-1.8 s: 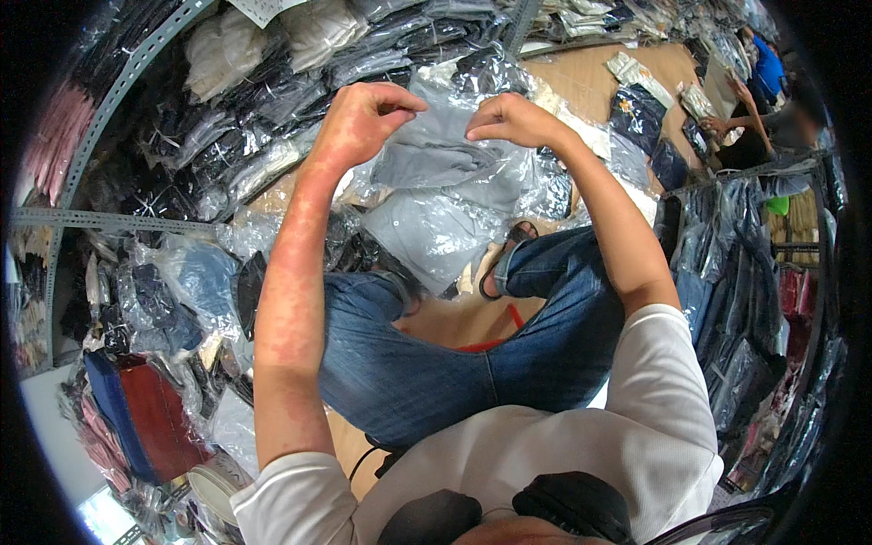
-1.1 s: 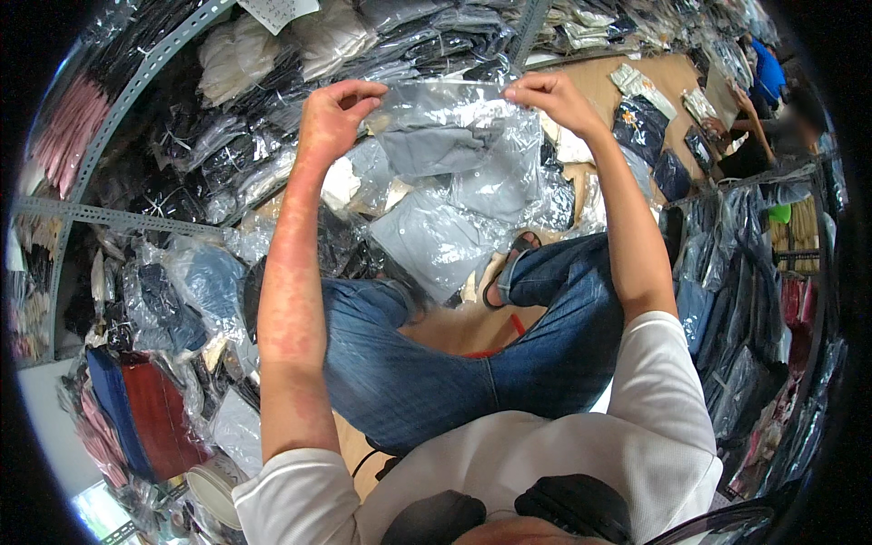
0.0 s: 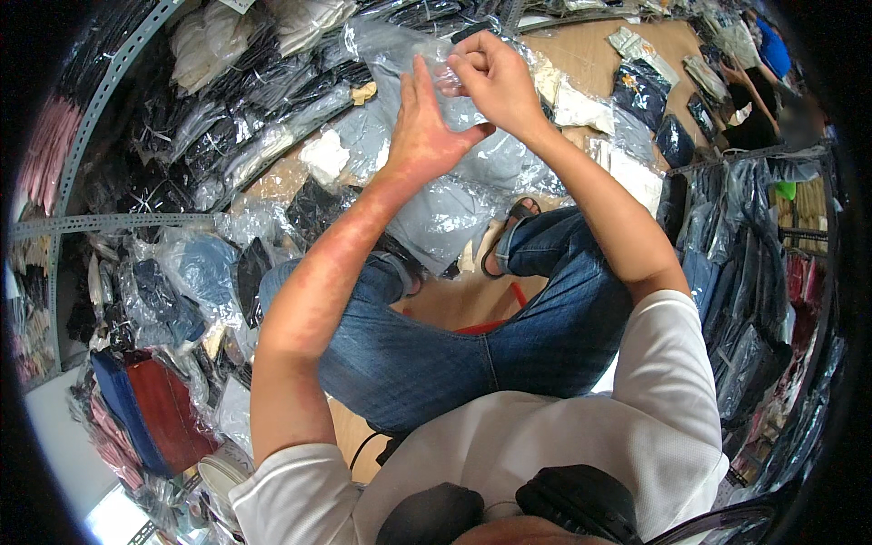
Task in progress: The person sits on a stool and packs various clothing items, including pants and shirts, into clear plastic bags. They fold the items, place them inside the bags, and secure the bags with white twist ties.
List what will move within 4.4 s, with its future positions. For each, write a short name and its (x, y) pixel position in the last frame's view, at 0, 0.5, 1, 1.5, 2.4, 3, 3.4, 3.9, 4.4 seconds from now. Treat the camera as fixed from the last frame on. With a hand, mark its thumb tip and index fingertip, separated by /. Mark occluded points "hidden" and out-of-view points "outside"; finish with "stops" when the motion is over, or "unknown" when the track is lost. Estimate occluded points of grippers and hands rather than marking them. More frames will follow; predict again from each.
gray shorts in clear plastic bag: (416, 89) (444, 87) (435, 88) (404, 86) (399, 83) (379, 90) (397, 94) (400, 150) (429, 211)
left hand: (477, 125)/(413, 61) (405, 58)/(427, 52) (354, 37)/(376, 44) (313, 33)/(297, 27) (293, 40)/(302, 31) (277, 40)/(283, 34) (316, 50)/(337, 49) (382, 139)/(366, 119) (400, 192)/(392, 167)
right hand: (456, 60)/(457, 60) (508, 25)/(520, 9) (506, 19)/(500, 17) (484, 41)/(472, 21) (474, 49)/(462, 28) (426, 89)/(425, 73) (446, 65)/(442, 66) (450, 152)/(446, 162) (449, 215)/(451, 236)

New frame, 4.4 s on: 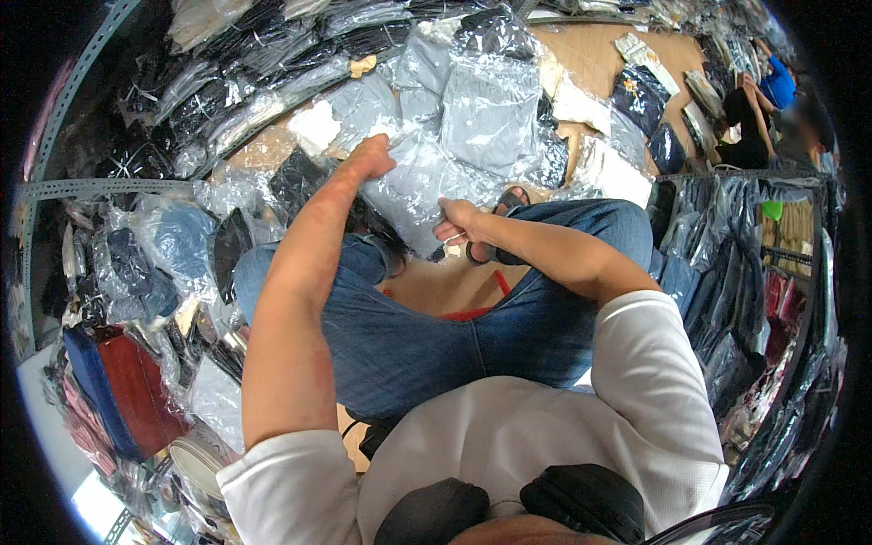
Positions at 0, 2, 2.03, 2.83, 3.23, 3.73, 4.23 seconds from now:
folded gray garment in clear bag: (490, 113) (490, 113) (490, 113) (492, 105) (498, 100) (502, 82) (448, 83)
left hand: (391, 170)/(384, 144) (372, 106)/(375, 80) (383, 108)/(384, 80) (383, 127)/(380, 101) (387, 125)/(382, 100) (386, 119)/(378, 95) (343, 81)/(345, 68)
right hand: (438, 197)/(438, 219) (441, 170)/(444, 152) (446, 177)/(447, 158) (507, 133)/(495, 148) (512, 118)/(503, 124) (511, 88)/(506, 93) (490, 95)/(479, 94)

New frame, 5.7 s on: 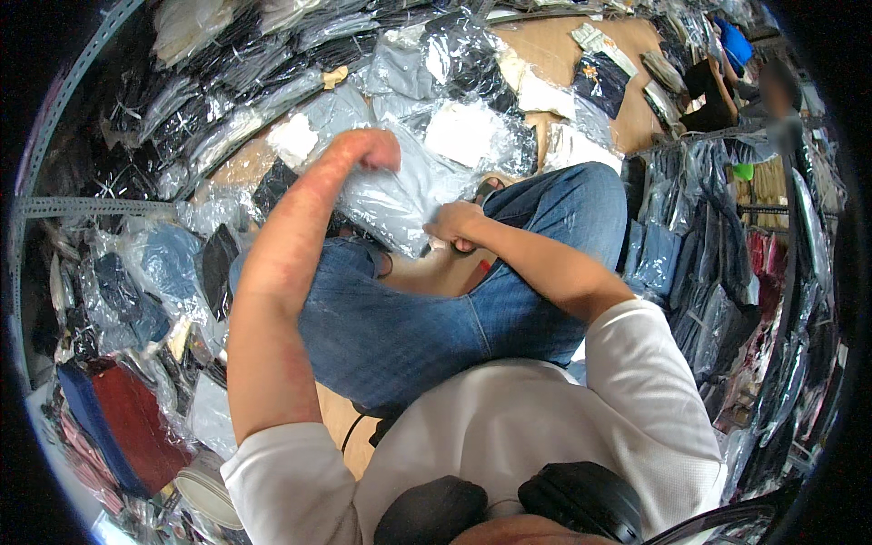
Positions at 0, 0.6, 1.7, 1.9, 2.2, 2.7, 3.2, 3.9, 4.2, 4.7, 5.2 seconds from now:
white plastic tie strip: hidden hidden hidden hidden hidden hidden hidden hidden (636, 103) (454, 25) outside
left hand: (388, 164)/(384, 164) (405, 137)/(404, 121) (467, 144)/(469, 132) (468, 148)/(467, 139) (486, 128)/(483, 121) (519, 149)/(517, 144) (519, 144)/(516, 139) (503, 135)/(501, 128) (481, 118)/(478, 106) (457, 43)/(457, 30) (299, 20)/(304, 19)
right hand: (428, 236)/(452, 238) (435, 153)/(450, 152) (622, 217)/(618, 219) (607, 217)/(601, 219) (600, 189)/(615, 193) (566, 169)/(581, 167) (582, 143)/(584, 141) (595, 184)/(597, 185) (644, 109)/(635, 105) (467, 22)/(457, 36) outside

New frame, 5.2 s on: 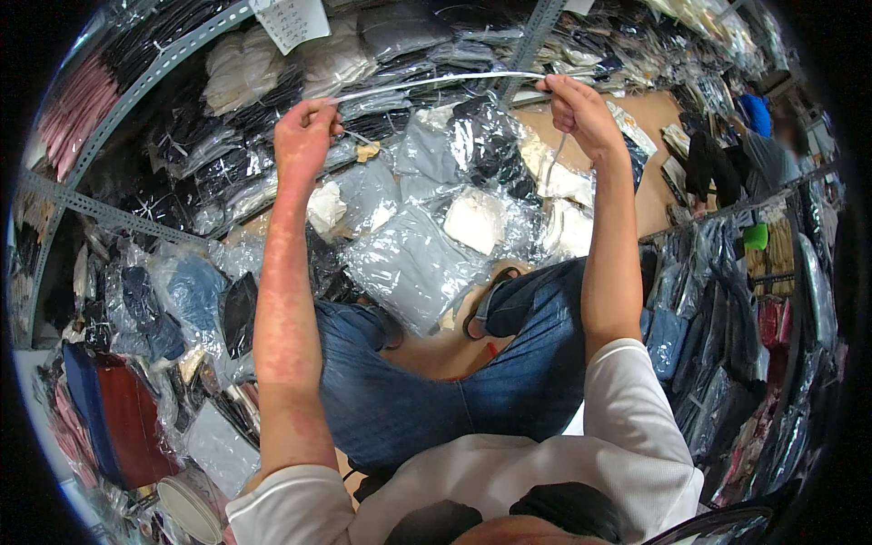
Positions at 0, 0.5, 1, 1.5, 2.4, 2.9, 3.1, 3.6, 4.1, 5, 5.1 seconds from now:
white plastic tie strip: (439, 79) (489, 102) (486, 100) (440, 155) (360, 148) (304, 187) (301, 235) (302, 229) hidden hidden hidden
white garment in clear bag: (326, 207) (326, 207) (326, 207) (326, 207) (326, 207) (326, 207) (324, 210) (333, 195) (278, 129) (398, 117) (446, 116)
left hand: (332, 107)/(336, 105) (398, 124)/(393, 120) (346, 133)/(337, 126) (375, 134)/(370, 125) (306, 129)/(296, 138) (244, 188)/(228, 211) (263, 198)/(246, 219) (281, 184)/(264, 202) (284, 140)/(296, 140) (340, 119)/(332, 125) (302, 103)/(276, 112)
right hand: (553, 81)/(539, 89) (581, 98)/(570, 103) (612, 102)/(601, 101) (511, 103)/(523, 83) (413, 172)/(412, 178) (359, 181)/(363, 183) (338, 208)/(343, 209) (343, 190)/(347, 189) (296, 195)/(287, 190) (427, 124)/(439, 114) (468, 123)/(479, 114)

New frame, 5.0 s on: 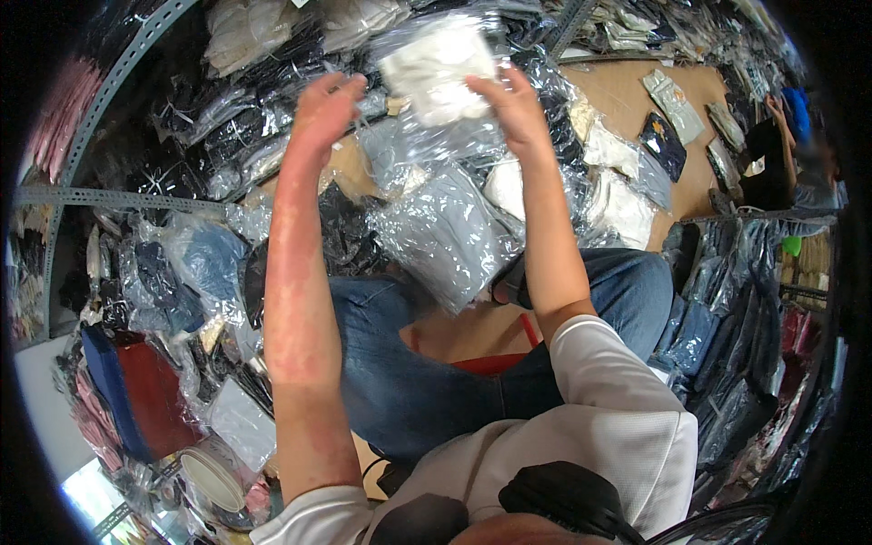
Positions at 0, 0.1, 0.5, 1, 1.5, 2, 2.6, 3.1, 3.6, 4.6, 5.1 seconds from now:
white plastic tie strip: hidden hidden hidden hidden (363, 179) hidden hidden (355, 131) (357, 141) (324, 98) hidden
white garment in clear bag: (439, 74) (495, 73) (569, 158) (568, 185) stops
light gray garment in clear bag: (392, 157) (392, 157) (392, 157) (392, 157) (395, 152) (380, 161) (389, 128) (551, 138) (567, 162) (418, 100) (375, 167)
left hand: (363, 74)/(355, 80) (315, 57)/(286, 69) (310, 94)/(308, 100) (302, 167)/(303, 170) (325, 178)/(327, 183) (325, 175)/(324, 177) (343, 140)/(333, 140) (329, 92)/(328, 83) (321, 90)/(324, 80) (268, 84)/(261, 72) (226, 116)/(224, 107)
right hand: (470, 81)/(482, 68) (516, 81)/(528, 70) (562, 180)/(567, 169) (440, 118)/(439, 121) (410, 142)/(430, 135) (402, 160)/(416, 149) (410, 100)/(421, 93) (571, 121)/(570, 121) (587, 157)/(588, 155) (451, 102)/(424, 103) (399, 149)/(390, 151)

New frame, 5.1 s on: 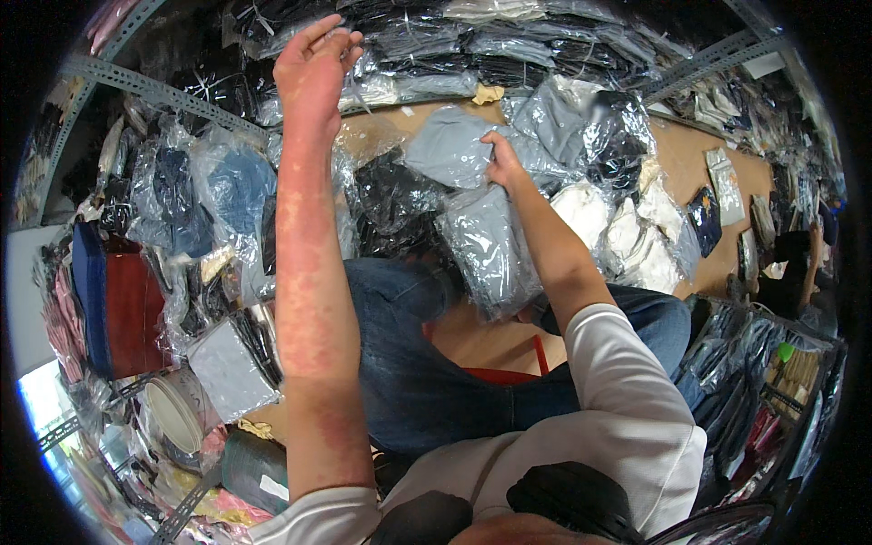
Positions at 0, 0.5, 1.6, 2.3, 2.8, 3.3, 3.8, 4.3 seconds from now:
white plastic tie strip: hidden hidden hidden hidden (472, 130) (486, 111) (480, 130) (479, 134)
light gray garment in clear bag: (451, 147) (413, 104) (373, 107) (452, 109) (452, 140) stops
left hand: (344, 33)/(341, 22) (349, 54)/(321, 65) (349, 73)/(325, 60) (434, 102)/(408, 87) (400, 127)/(386, 120) (399, 116)/(398, 118) (305, 127)/(315, 125) (461, 215)/(437, 228)
right hand: (482, 138)/(469, 136) (468, 100)/(441, 86) (429, 128)/(430, 131) (556, 107)/(558, 113) (538, 122)/(534, 125) (577, 90)/(570, 90) (615, 95)/(615, 90) (533, 213)/(544, 215)

